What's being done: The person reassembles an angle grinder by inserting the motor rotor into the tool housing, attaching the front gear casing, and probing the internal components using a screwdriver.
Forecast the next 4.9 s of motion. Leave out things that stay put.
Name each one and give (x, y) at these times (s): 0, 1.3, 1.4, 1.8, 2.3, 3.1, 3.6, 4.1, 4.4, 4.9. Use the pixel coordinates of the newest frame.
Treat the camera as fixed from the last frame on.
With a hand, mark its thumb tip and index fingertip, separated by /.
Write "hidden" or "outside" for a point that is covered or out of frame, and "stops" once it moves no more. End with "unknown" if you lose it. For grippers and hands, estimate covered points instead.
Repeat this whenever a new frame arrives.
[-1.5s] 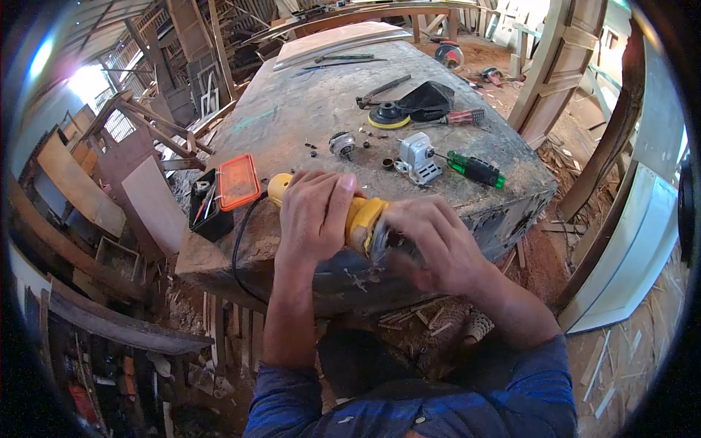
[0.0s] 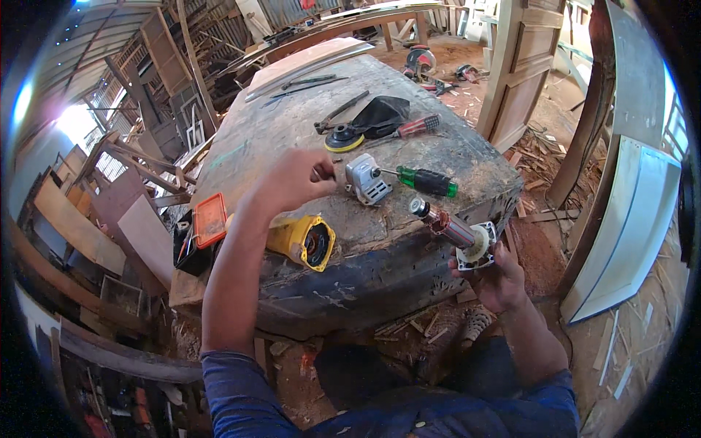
copper-wound motor rotor with fan and end plate: (455, 230) (448, 261) (451, 267) (452, 279) (460, 261) (407, 253) (363, 249) (339, 246) (326, 241) (326, 239)
small black bearing cap: (325, 173) (391, 260) (393, 267) (394, 291) (402, 258) (347, 246) hidden hidden hidden hidden
left hand: (333, 196)/(332, 182) (384, 267)/(394, 243) (390, 286)/(390, 251) (391, 317)/(386, 278) (398, 265)/(390, 243) (305, 249)/(292, 192) (321, 280)/(308, 205) (323, 277)/(308, 205) (322, 280)/(308, 205) (338, 271)/(315, 206)
right hand: (502, 244)/(466, 234) (484, 297)/(474, 225) (489, 302)/(474, 227) (494, 311)/(473, 233) (497, 305)/(490, 220) (454, 276)/(442, 233) (383, 284)/(406, 217) (350, 284)/(364, 210) (332, 275)/(338, 208) (333, 269)/(327, 205)

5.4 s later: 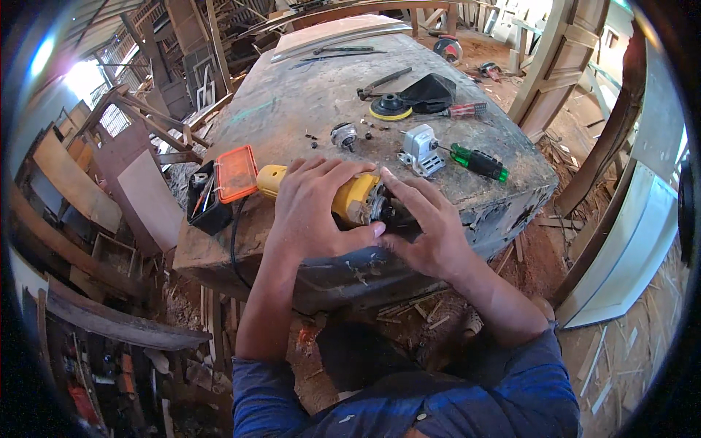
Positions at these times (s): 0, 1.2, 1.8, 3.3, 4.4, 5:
yellow angle grinder housing: (326, 191) (331, 196) (331, 199) (330, 201) (327, 215) (327, 214)
copper-wound motor rotor with fan and end plate: (376, 204) (377, 209) (374, 211) (368, 219) (371, 236) (376, 236)
silver metal gear casing: (422, 150) (422, 150) (426, 146) (411, 229) (445, 200) (434, 124)
left hand: (375, 232)/(364, 169) (368, 235)/(356, 182) (370, 250)/(353, 177) (358, 262)/(351, 186) (358, 277)/(360, 200) (359, 276)/(358, 198)
right hand: (383, 239)/(386, 169) (396, 248)/(400, 176) (414, 156)/(434, 119) (397, 261)/(428, 206) (435, 230)/(460, 170) (433, 153)/(403, 106)

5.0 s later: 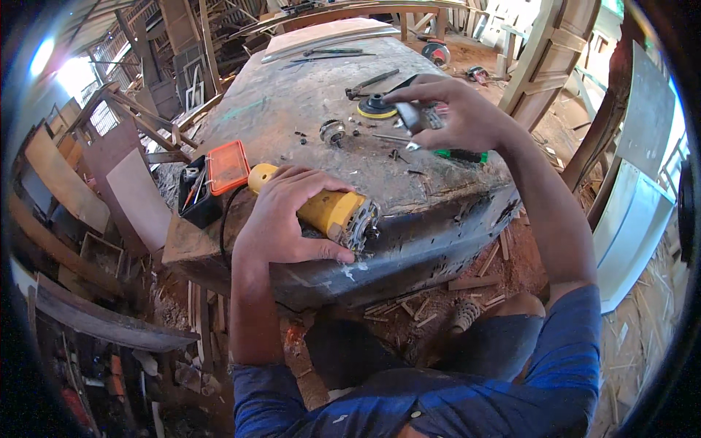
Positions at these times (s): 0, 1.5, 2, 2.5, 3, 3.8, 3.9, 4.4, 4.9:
silver metal gear casing: (419, 118) (383, 233) (382, 235) (376, 241) (379, 239) (389, 214) (388, 215) stops
small dark screw: (415, 172) (415, 172) (415, 172) (415, 172) (413, 171) (410, 177) (409, 178) (406, 184) hidden
left hand: (347, 265)/(346, 189) (346, 264)/(363, 184) (351, 265)/(374, 198) (346, 273)/(371, 204) (350, 270)/(375, 199) (361, 249)/(373, 181) (361, 249)/(373, 181) (361, 249)/(372, 179) (364, 245)/(367, 177)
right hand: (418, 147)/(390, 102) (365, 263)/(404, 215) (360, 271)/(403, 219) (429, 213)/(436, 182) (413, 169)/(416, 164) (427, 150)/(425, 140) (436, 160)/(433, 151) (420, 182)/(411, 168) (389, 205)/(389, 195)

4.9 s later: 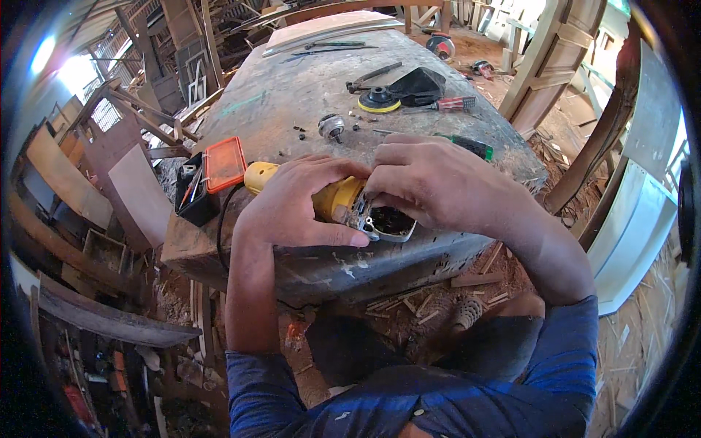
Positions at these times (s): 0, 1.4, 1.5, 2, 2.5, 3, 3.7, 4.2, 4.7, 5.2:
green and black screwdriver: (446, 140) (446, 140) (446, 140) (442, 142) (501, 198) (490, 208) (486, 209) (493, 207) stops
left hand: (362, 246)/(366, 175) (362, 248)/(371, 174) (361, 250)/(372, 175) (361, 248)/(376, 177) (363, 249)/(378, 176) (362, 248)/(376, 176) (361, 250)/(384, 179) stops
right hand: (388, 205)/(388, 195) (388, 194)/(391, 185) (387, 191)/(392, 186) (446, 136)/(455, 127) (501, 214)/(515, 184) (492, 228)/(509, 198) (489, 229)/(504, 198) (495, 228)/(511, 198) stops

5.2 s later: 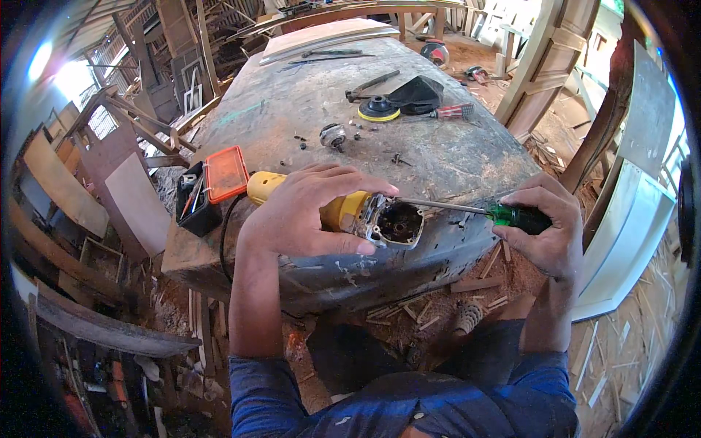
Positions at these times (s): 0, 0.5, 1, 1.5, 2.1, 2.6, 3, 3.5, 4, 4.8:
green and black screwdriver: (495, 212) (490, 226) (491, 230) (491, 228) (492, 218) (493, 217) (489, 217) (500, 220) (493, 217) (492, 209)
right hand: (497, 232)/(511, 202) (495, 241)/(508, 211) (496, 242)/(504, 216) (503, 241)/(508, 207) (515, 217)/(519, 203) (528, 214)/(524, 196) (524, 227)/(525, 212) (542, 226)/(541, 217) (526, 233)/(536, 214) (533, 207)/(539, 198)

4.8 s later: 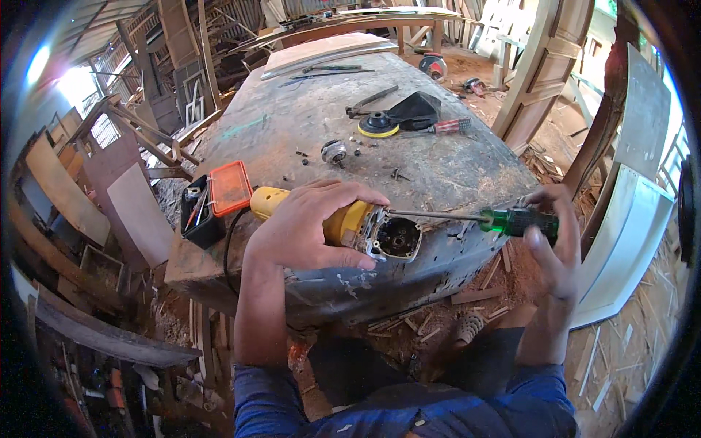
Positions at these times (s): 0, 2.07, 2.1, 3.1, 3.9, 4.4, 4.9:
right hand: (530, 217)/(536, 207) (527, 214)/(533, 199) (533, 217)/(535, 202) (537, 216)/(533, 223) (525, 246)/(537, 209) (522, 221)/(524, 207) (526, 212)/(522, 210)

